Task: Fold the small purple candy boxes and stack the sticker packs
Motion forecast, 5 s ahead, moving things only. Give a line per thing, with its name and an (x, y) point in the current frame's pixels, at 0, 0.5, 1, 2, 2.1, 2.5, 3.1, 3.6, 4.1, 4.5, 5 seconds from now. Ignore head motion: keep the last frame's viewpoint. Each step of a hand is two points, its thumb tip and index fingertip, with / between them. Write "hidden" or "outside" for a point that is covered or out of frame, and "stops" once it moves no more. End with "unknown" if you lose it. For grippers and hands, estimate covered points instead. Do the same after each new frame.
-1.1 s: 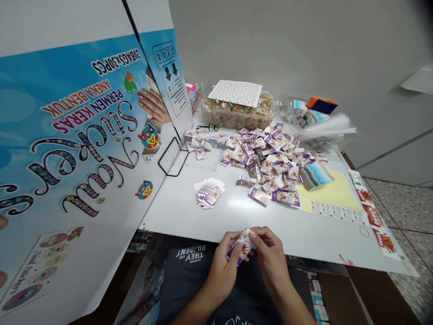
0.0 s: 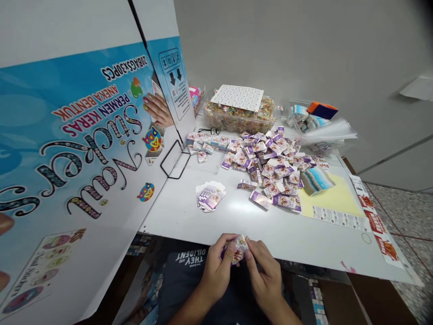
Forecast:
small purple candy box: (237, 248) (232, 237) hidden hidden hidden hidden hidden hidden hidden hidden hidden
small purple candy box: (212, 197) (212, 197) (212, 197) (242, 220) (241, 224) (269, 238) (266, 247) (264, 260) (251, 253) (252, 236) (250, 236)
left hand: (235, 242)/(241, 240) (223, 233)/(226, 229) (201, 217)/(201, 214) unknown
right hand: (248, 254)/(243, 239) (241, 232)/(238, 221) (228, 211)/(229, 203) (239, 237)/(251, 211) (238, 241)/(250, 214) (265, 255)/(273, 221) (260, 263)/(269, 222) (256, 255)/(249, 233) (252, 244)/(247, 243) (263, 232)/(257, 225) (260, 233)/(258, 231)

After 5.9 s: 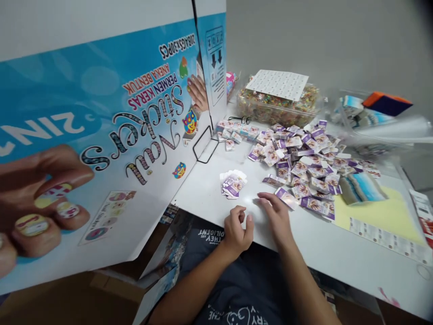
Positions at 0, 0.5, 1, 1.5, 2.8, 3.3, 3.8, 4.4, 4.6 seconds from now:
small purple candy box: (233, 185) (233, 187) (245, 218) (262, 244) (260, 239) (266, 233) (263, 227) hidden hidden
left hand: (250, 216)/(246, 208) (237, 211)/(239, 208) (239, 202)/(256, 216) (261, 246)/(268, 249) (264, 220)/(268, 231) (268, 222)/(270, 223) (263, 217)/(265, 221) (235, 202)/(251, 209) (232, 202)/(250, 210)
right hand: (263, 199)/(259, 195) (228, 191)/(232, 184) (250, 232)/(246, 222) (286, 266)/(268, 232) (267, 232)/(268, 232) (278, 224)/(278, 220) (273, 229)/(271, 220) (286, 195)/(289, 188) (243, 193)/(246, 185)

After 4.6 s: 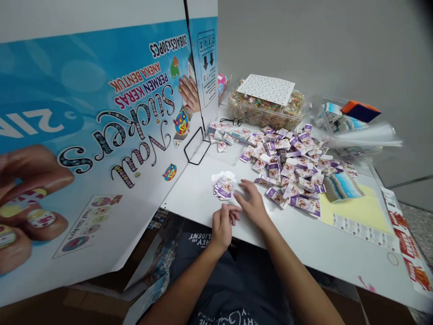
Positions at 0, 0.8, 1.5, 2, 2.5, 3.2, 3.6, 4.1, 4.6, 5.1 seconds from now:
small purple candy box: (224, 187) (235, 213) (257, 250) (253, 247) (250, 248) (259, 238) (259, 237) (257, 236) (259, 234) (254, 232)
left hand: (224, 203)/(242, 211) (229, 201)/(246, 214) (262, 245)/(266, 251) (252, 224)/(257, 231) (253, 232)/(258, 241) (266, 237)/(269, 221) (261, 238)/(267, 222) (263, 242)/(264, 218) (264, 239)/(265, 216) (262, 238)/(263, 220)
right hand: (235, 194)/(238, 186) (236, 226)/(245, 193) (262, 252)/(258, 237) (254, 245)/(257, 229) (255, 243)/(249, 240) (274, 226)/(267, 223) (276, 223)/(268, 226) (271, 226)/(264, 221) (271, 222)/(264, 217) (268, 227)/(263, 218)

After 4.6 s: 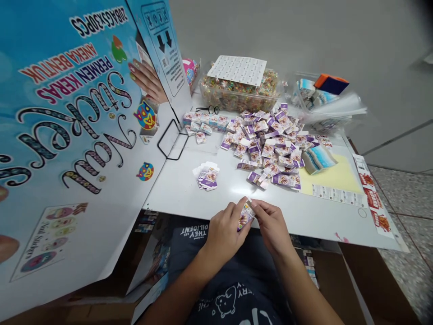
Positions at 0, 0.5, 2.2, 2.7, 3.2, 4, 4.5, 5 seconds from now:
small purple candy box: (245, 216) (240, 215) (262, 178) stops
small purple candy box: (208, 177) (208, 177) (226, 219) (225, 217) (228, 220) (237, 227) (237, 221) hidden
right hand: (251, 202)/(245, 199) (249, 207)/(245, 200) (248, 221)/(243, 213) (251, 227)/(253, 214) (254, 217)/(249, 207) (251, 212)/(248, 211) (243, 214)/(238, 207) (254, 192)/(250, 195)

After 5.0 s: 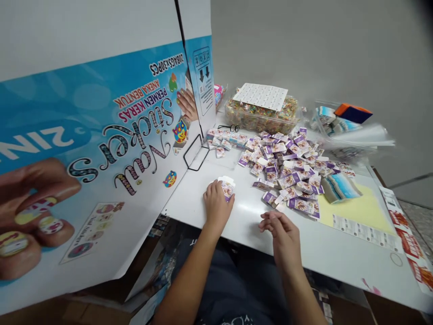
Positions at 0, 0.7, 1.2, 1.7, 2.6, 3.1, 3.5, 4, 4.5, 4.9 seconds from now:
small purple candy box: (226, 189) (223, 188) (222, 192) (264, 228) (261, 249) (259, 251) (265, 243) (251, 257) (248, 250) (247, 250)
left hand: (231, 194)/(224, 182) (226, 193)/(219, 178) (228, 194)/(208, 179) (272, 233)/(265, 214) (264, 228)/(270, 238) (264, 233)/(270, 239) (276, 237)/(276, 230) (258, 242)/(256, 251) (257, 242)/(256, 245) (253, 240)/(252, 241)
right hand: (272, 214)/(267, 217) (268, 226)/(265, 231) (270, 225)/(266, 229) (268, 229)/(264, 221) (261, 246)/(258, 235) (263, 239)/(261, 240) (273, 232)/(276, 220) (262, 252)/(267, 244) (268, 248)/(267, 248) (258, 249)/(257, 232)

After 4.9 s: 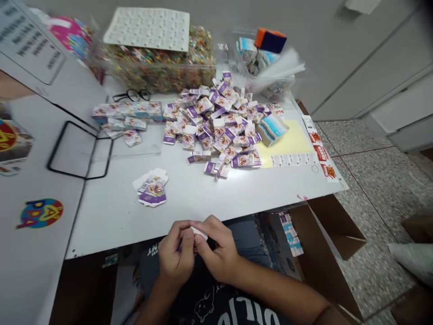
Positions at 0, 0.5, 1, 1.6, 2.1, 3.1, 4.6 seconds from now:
small purple candy box: (195, 237) (205, 166) hidden hidden hidden hidden hidden
small purple candy box: (153, 189) (153, 189) (156, 183) (190, 207) (204, 224) (212, 255) (208, 244)
left hand: (193, 228)/(195, 228) (164, 209)/(163, 202) (158, 189)/(137, 177) (195, 209)/(181, 190) (204, 230)/(202, 208) (202, 229)/(200, 229) unknown
right hand: (196, 237)/(189, 221) (222, 179)/(223, 165) (209, 198)/(205, 199) (192, 208)/(190, 199) (201, 212)/(205, 221) (204, 227)/(195, 233) (201, 259)/(206, 260)

